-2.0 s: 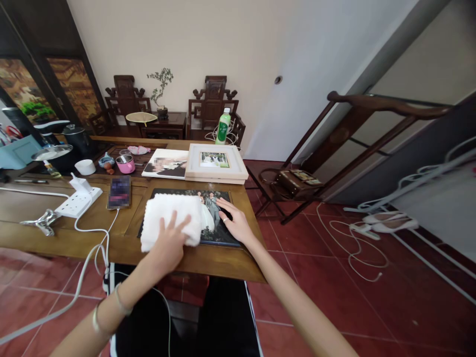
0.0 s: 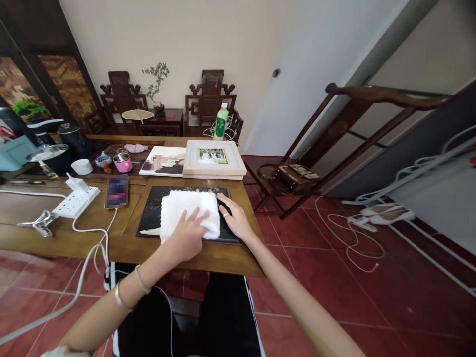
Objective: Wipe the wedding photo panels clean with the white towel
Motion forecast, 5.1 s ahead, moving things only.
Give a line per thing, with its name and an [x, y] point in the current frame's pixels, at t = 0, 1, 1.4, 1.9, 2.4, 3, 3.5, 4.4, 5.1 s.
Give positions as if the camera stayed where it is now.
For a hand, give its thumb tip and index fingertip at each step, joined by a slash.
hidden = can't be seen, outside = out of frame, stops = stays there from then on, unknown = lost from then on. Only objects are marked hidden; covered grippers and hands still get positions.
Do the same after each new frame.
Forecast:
white folded towel: [190, 215] [212, 190] [162, 194] [177, 224] [162, 193] [161, 197] [146, 211] [158, 193] [181, 192]
left hand: [194, 238]/[207, 238] [216, 194]/[224, 203] [166, 206]/[178, 205] [173, 253]/[190, 255] [163, 209]/[177, 209] [159, 208]/[171, 211] [143, 230]/[154, 235] [165, 201]/[172, 204] [186, 203]/[198, 202]

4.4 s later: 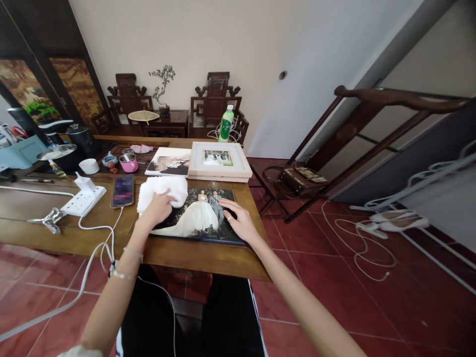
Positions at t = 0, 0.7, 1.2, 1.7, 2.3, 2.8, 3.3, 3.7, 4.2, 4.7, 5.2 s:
white folded towel: [163, 193] [186, 192] [194, 228] [195, 199] [197, 205] [196, 227] [209, 190] [153, 205] [147, 208] [141, 204] [139, 203]
dark wedding photo panel with white back: [196, 214] [196, 214] [196, 214] [196, 214] [196, 214] [196, 214] [196, 214] [196, 214] [193, 214] [198, 213] [210, 220]
left hand: [170, 201]/[176, 204] [191, 203]/[202, 203] [194, 254]/[209, 259] [203, 217]/[213, 214] [204, 224]/[214, 222] [201, 246]/[213, 249] [213, 203]/[222, 204] [153, 225]/[165, 227] [144, 229]/[152, 237] [137, 231]/[140, 243] [137, 228]/[132, 242]
right hand: [224, 210]/[216, 204] [225, 210]/[216, 204] [225, 211]/[216, 204] [225, 210]/[217, 204] [229, 204]/[223, 196] [227, 205]/[221, 202] [222, 212]/[217, 207] [221, 214]/[216, 209] [168, 244]/[171, 216] [173, 237]/[163, 224] [195, 242]/[181, 234]

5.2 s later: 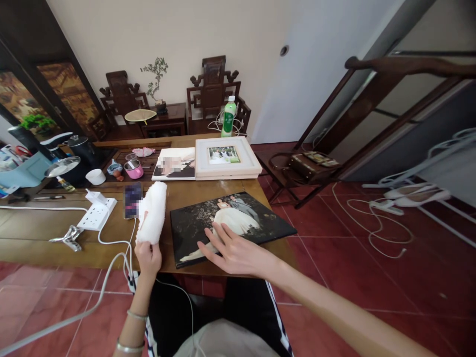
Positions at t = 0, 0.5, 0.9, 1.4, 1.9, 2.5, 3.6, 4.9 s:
white folded towel: [152, 214] [153, 214] [155, 214] [159, 214] [185, 239] [162, 233] [156, 223] [179, 204]
dark wedding photo panel with white back: [227, 226] [246, 207] [272, 190] [277, 233] [246, 233] [221, 225] [209, 216] [209, 216]
right hand: [215, 251]/[200, 244] [228, 207]/[224, 201] [325, 169]/[313, 178] [322, 251]/[316, 243] [282, 249]/[283, 245] [251, 253]/[251, 258] [259, 246]/[238, 243] [235, 218]/[231, 204]

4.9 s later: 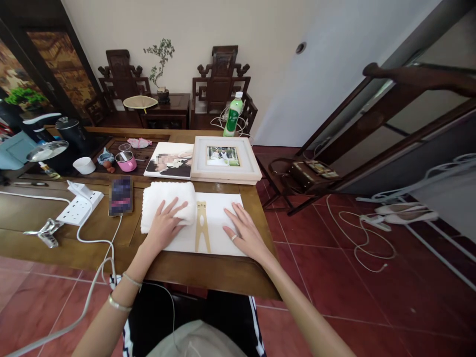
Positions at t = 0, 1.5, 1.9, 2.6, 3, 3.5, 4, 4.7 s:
white folded towel: [169, 205] [169, 201] [169, 223] [170, 226] [171, 198] [164, 229] [171, 198] [169, 204]
left hand: [183, 224]/[186, 226] [188, 214]/[188, 212] [186, 244]/[185, 248] [186, 248]/[184, 254] [189, 214]/[188, 214] [177, 256]/[180, 263] [173, 215]/[187, 213] [166, 224]/[184, 221]

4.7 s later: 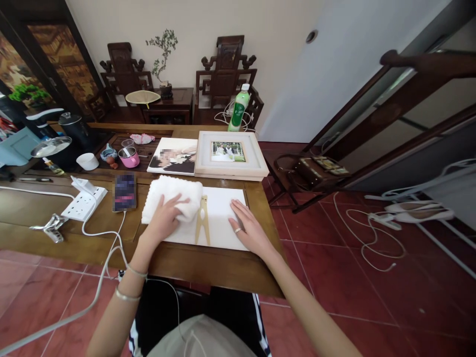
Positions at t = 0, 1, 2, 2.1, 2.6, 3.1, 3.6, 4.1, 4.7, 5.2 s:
white folded towel: [173, 200] [174, 190] [173, 203] [171, 194] [168, 227] [176, 199] [189, 235] [195, 191] [203, 190] [208, 191]
left hand: [169, 220]/[188, 218] [171, 206]/[187, 201] [171, 223]/[186, 222] [171, 211]/[185, 206] [163, 254]/[174, 260] [178, 219]/[192, 216] [194, 264]/[205, 267] [204, 204]/[214, 201] [209, 199]/[217, 200] [217, 201]/[222, 203]

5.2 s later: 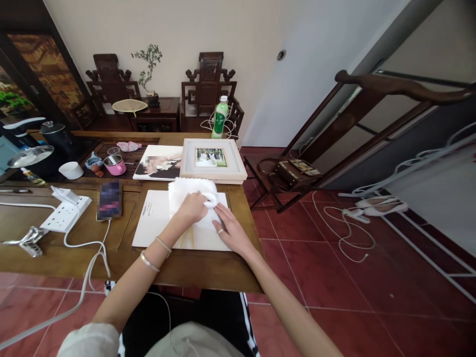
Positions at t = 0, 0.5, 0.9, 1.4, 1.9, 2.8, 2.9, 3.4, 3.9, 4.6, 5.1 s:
white folded towel: [193, 196] [190, 241] [192, 210] [191, 250] [190, 208] [190, 208] [190, 227] [187, 203] [156, 206] [153, 234] [158, 200]
left hand: [201, 205]/[207, 207] [200, 264]/[206, 265] [203, 228]/[208, 230] [203, 276]/[211, 273] [197, 227]/[204, 228] [199, 225]/[204, 225] [202, 249]/[205, 248] [193, 218]/[204, 214] [156, 222]/[171, 216] [147, 262]/[162, 269] [162, 214]/[175, 212]
right hand: [214, 221]/[211, 206] [220, 222]/[212, 205] [223, 214]/[218, 202] [218, 218]/[213, 208] stops

